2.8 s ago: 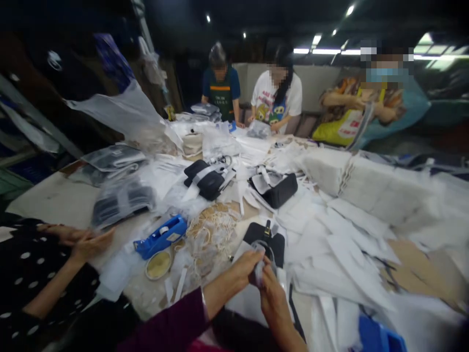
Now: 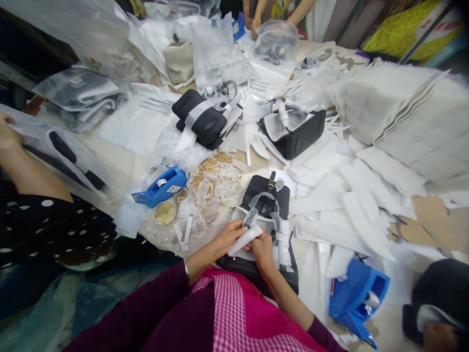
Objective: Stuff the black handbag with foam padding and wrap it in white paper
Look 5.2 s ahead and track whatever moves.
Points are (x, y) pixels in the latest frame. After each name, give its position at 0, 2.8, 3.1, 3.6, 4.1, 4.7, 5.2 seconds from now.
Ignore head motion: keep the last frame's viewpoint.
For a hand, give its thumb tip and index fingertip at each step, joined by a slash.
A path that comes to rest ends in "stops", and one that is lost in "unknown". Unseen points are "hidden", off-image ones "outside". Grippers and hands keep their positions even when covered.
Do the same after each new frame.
black handbag with gold clasp: (261, 240) (246, 247) (252, 257) (256, 250) (256, 249) (254, 255) (254, 258)
white foam strap wrap: (245, 240) hidden (232, 233) stops
piece of clear tape: hidden hidden (221, 222) (256, 241) (243, 233) (242, 232) hidden
left hand: (250, 229)/(251, 226) (241, 238)/(244, 237) (241, 235)/(243, 236) (240, 232)/(241, 231) (238, 230)/(234, 223) (239, 233)/(240, 229) (240, 235)/(240, 230)
right hand: (251, 237)/(249, 236) (178, 219)/(178, 221) (234, 224)/(233, 219) (267, 250)/(266, 247) (249, 242)/(248, 232) (254, 239)/(250, 236) (244, 226)/(241, 229)

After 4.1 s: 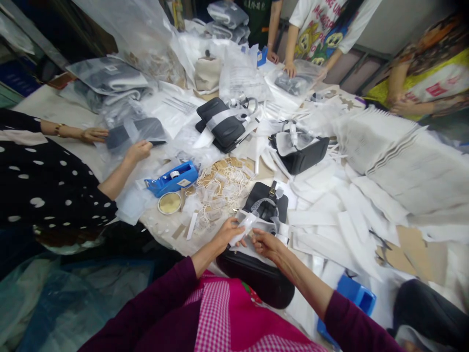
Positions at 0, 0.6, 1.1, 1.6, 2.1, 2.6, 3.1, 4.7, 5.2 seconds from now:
black handbag with gold clasp: (260, 249) (259, 253) (258, 257) (257, 259) (259, 256) (258, 257) (259, 256) hidden hidden
right hand: (254, 241)/(253, 233) (260, 239)/(256, 235) (251, 226)/(248, 227) (248, 230)/(244, 219) (251, 228)/(244, 224) (247, 221)/(244, 226) (250, 227)/(238, 222) unknown

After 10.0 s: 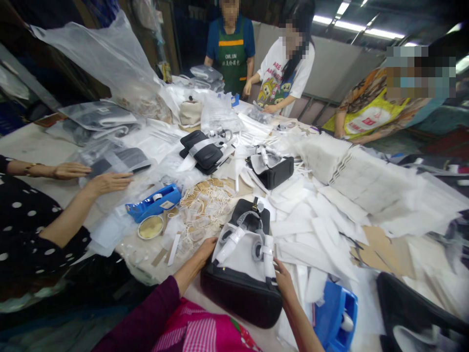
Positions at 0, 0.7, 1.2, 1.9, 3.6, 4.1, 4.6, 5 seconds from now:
black handbag with gold clasp: (243, 266) (244, 264) (246, 262) (246, 269) (190, 286) (231, 258) (245, 263) (242, 264)
right hand: (271, 270)/(271, 257) (276, 267)/(269, 259) (276, 261)/(272, 260) (281, 255)/(280, 251) (230, 263)/(215, 271) (276, 217)/(271, 218) (279, 218)/(280, 218) (259, 237)/(258, 228)

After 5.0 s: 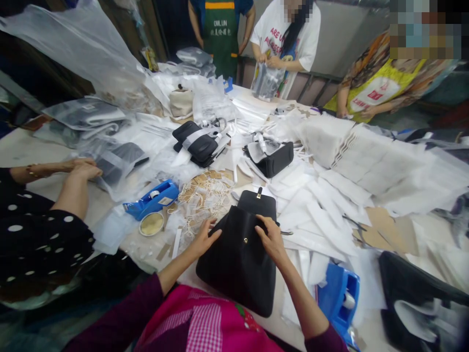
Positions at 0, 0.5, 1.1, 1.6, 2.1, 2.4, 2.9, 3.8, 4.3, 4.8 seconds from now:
black handbag with gold clasp: (242, 254) (252, 250) (246, 245) (248, 246) (244, 245) (243, 245) (237, 241) (245, 249) stops
left hand: (219, 230)/(217, 221) (229, 230)/(227, 232) (222, 224)/(224, 222) (220, 246)/(229, 242) unknown
right hand: (258, 227)/(256, 218) (281, 233)/(288, 239) (244, 214)/(246, 215) (257, 212)/(259, 211) (245, 209)/(248, 209) (239, 214)/(234, 210) (230, 217)/(230, 209) (245, 217)/(252, 216) (246, 216)/(253, 215) (238, 214)/(241, 211)

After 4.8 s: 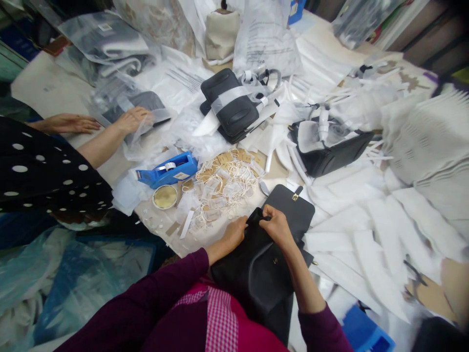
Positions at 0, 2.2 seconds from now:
black handbag with gold clasp: (262, 266) (270, 259)
left hand: (247, 226)/(249, 225) (264, 221)/(261, 219)

